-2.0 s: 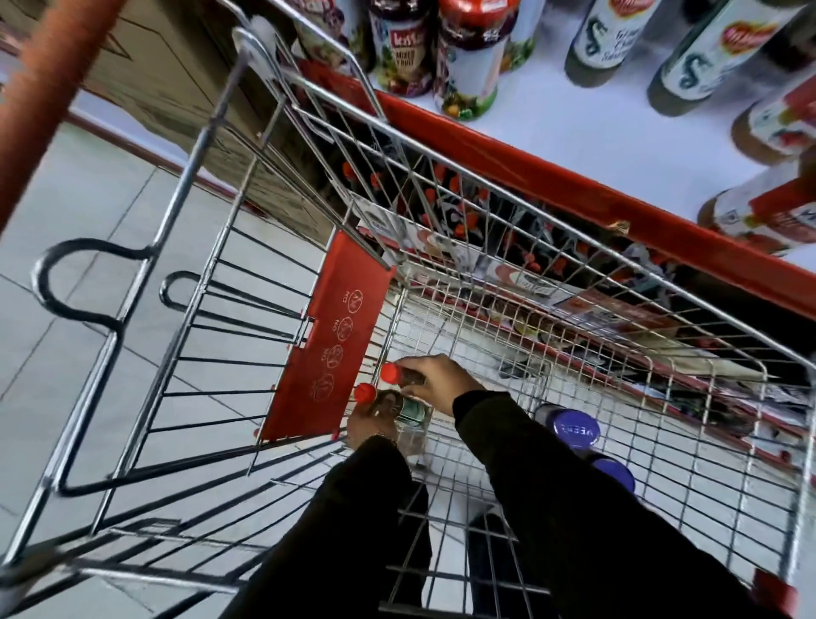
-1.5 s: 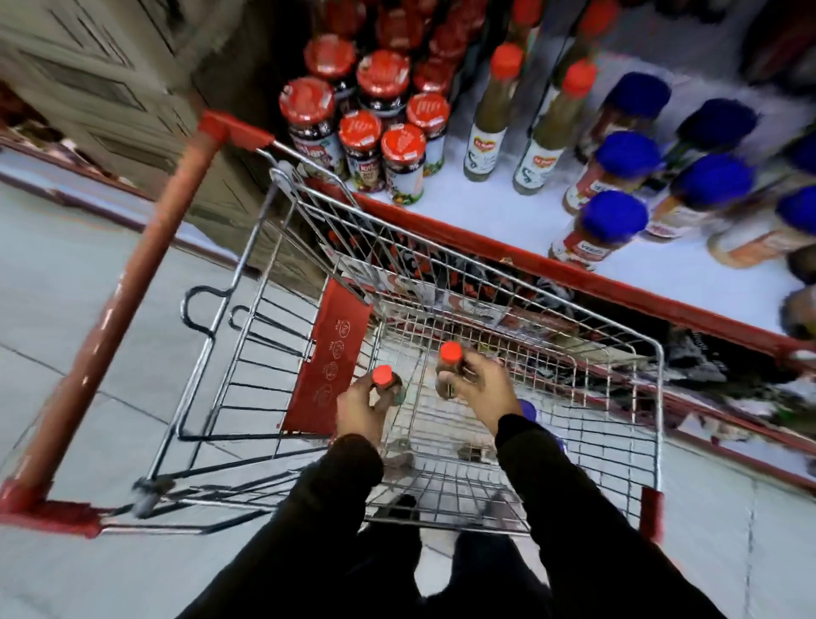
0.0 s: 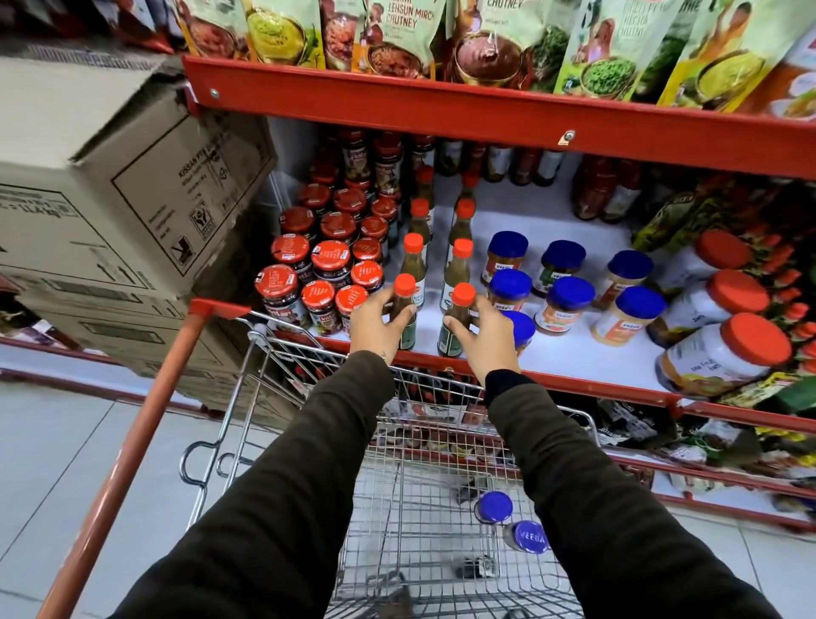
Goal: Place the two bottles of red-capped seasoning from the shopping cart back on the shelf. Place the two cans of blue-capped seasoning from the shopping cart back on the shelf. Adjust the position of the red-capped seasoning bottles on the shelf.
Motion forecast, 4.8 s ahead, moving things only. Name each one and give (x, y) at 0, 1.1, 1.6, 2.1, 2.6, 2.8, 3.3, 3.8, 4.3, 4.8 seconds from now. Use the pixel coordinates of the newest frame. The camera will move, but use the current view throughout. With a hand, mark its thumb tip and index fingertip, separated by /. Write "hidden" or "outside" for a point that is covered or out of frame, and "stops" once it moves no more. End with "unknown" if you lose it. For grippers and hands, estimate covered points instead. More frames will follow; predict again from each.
blue-capped jar of dark seasoning: (491, 507) (491, 507) (496, 509) (486, 504) (534, 457) (566, 415) (589, 346) (577, 346) stops
blue-capped jar of orange seasoning: (525, 536) (525, 536) (528, 535) (543, 521) (611, 477) (643, 438) (657, 354) (642, 354) stops
left hand: (415, 307)/(411, 295) (472, 493)/(466, 466) (496, 524)/(490, 495) (492, 526)/(480, 492) (559, 476)/(525, 447) (586, 435)/(548, 403) (602, 360)/(575, 332) (587, 364)/(562, 334) (541, 376)/(515, 346) (428, 334)/(382, 299)
right hand: (447, 321)/(459, 309) (561, 526)/(554, 501) (531, 560)/(527, 522) (535, 547)/(542, 510) (594, 498)/(606, 463) (634, 457)/(644, 424) (649, 369)/(669, 344) (640, 372)/(652, 346) (615, 371)/(643, 333) (473, 325)/(500, 287)

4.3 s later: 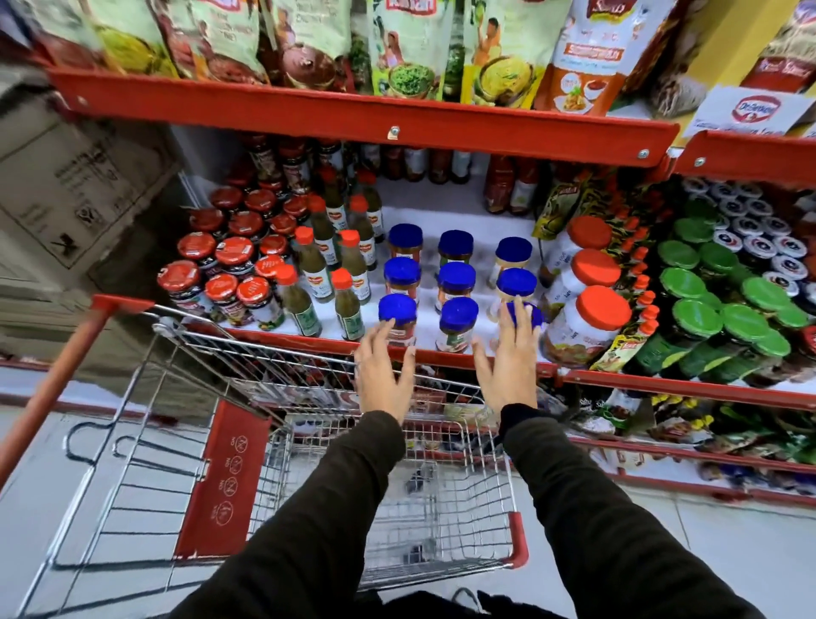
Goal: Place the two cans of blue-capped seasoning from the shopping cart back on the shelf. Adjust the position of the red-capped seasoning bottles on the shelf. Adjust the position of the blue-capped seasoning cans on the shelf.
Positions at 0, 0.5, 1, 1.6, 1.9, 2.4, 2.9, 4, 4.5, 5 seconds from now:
left hand: (410, 348)/(391, 323) (308, 314)/(266, 285) (298, 292)/(297, 282) (300, 295)/(296, 276) (302, 293)/(285, 283) (296, 295)/(292, 283) (301, 295)/(290, 287) (426, 315)/(430, 325) (431, 311)/(452, 313) (432, 315)/(436, 317)
right hand: (478, 340)/(503, 306) (347, 305)/(375, 270) (334, 295)/(347, 282) (329, 291)/(346, 277) (338, 297)/(341, 279) (333, 300)/(343, 281) (332, 301)/(341, 286) (493, 299)/(487, 302) (498, 309)/(473, 313) (501, 315)/(478, 320)

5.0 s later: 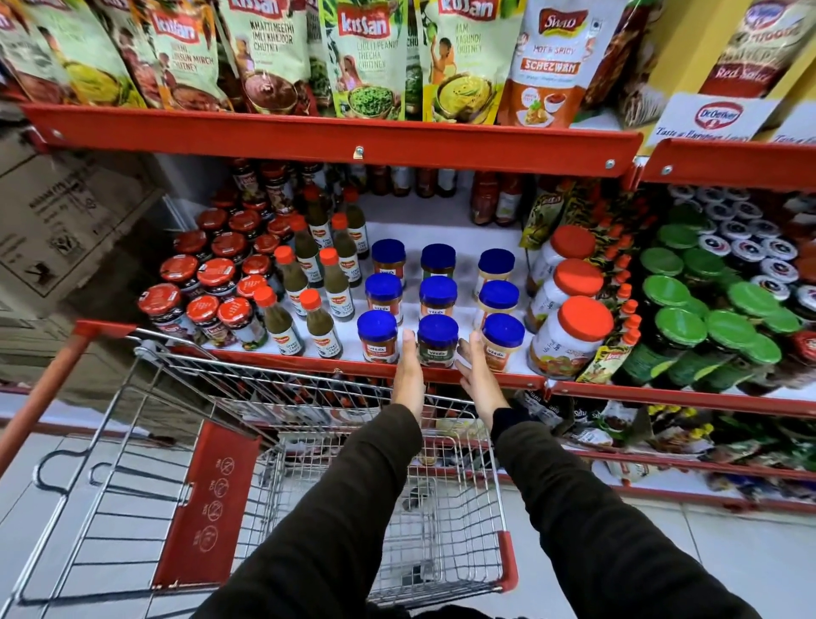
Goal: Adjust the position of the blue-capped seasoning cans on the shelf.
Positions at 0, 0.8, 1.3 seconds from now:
left hand: (407, 331)/(415, 332) (463, 325)/(485, 327) (477, 331)/(500, 328)
right hand: (475, 330)/(458, 334) (554, 333)/(521, 333) (551, 329)/(512, 327)

